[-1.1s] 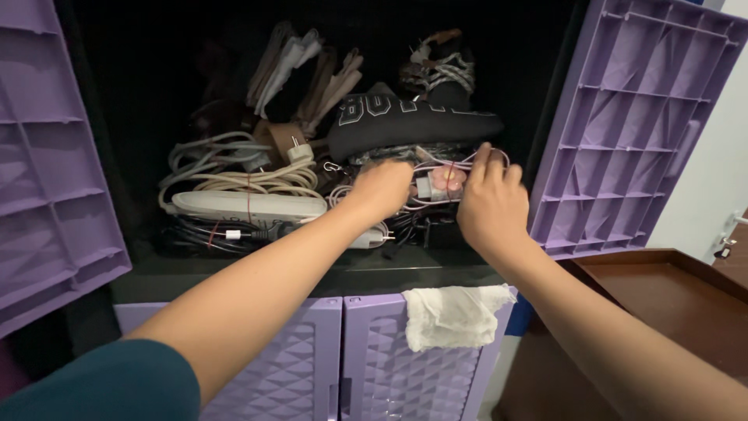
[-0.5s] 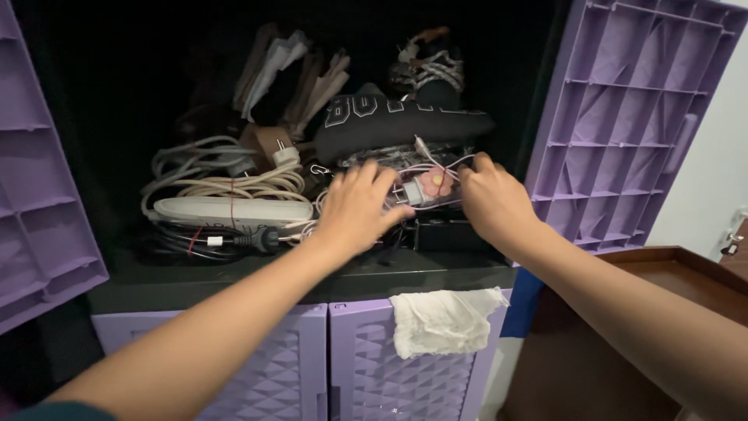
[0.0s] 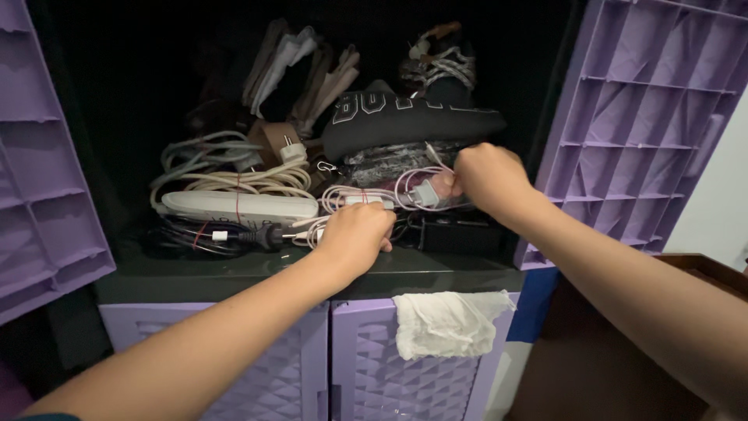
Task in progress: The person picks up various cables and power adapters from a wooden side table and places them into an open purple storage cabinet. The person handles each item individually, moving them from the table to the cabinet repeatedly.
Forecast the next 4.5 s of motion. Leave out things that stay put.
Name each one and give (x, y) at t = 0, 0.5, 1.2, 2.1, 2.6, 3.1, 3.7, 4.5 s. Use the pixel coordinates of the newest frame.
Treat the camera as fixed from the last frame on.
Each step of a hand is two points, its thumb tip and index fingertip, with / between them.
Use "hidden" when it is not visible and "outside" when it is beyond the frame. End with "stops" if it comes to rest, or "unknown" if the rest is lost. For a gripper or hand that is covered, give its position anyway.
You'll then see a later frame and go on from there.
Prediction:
charger with pink cable and flower decoration: (437, 187) (436, 187) (449, 196) (441, 193) (460, 190) stops
white charger with coiled cable: (323, 235) hidden hidden hidden (346, 266) stops
left hand: (387, 243)/(381, 237) (388, 245)/(408, 198) (383, 261)/(399, 219) (374, 270)/(384, 231) (344, 297)/(338, 234) (303, 325)/(262, 236) outside/(136, 360) outside/(128, 389)
right hand: (460, 183)/(462, 189) (470, 209)/(463, 203) (453, 235)/(466, 203) (457, 230)/(459, 189) (441, 279)/(459, 226) (444, 332)/(474, 244) outside/(544, 325) outside/(522, 355)

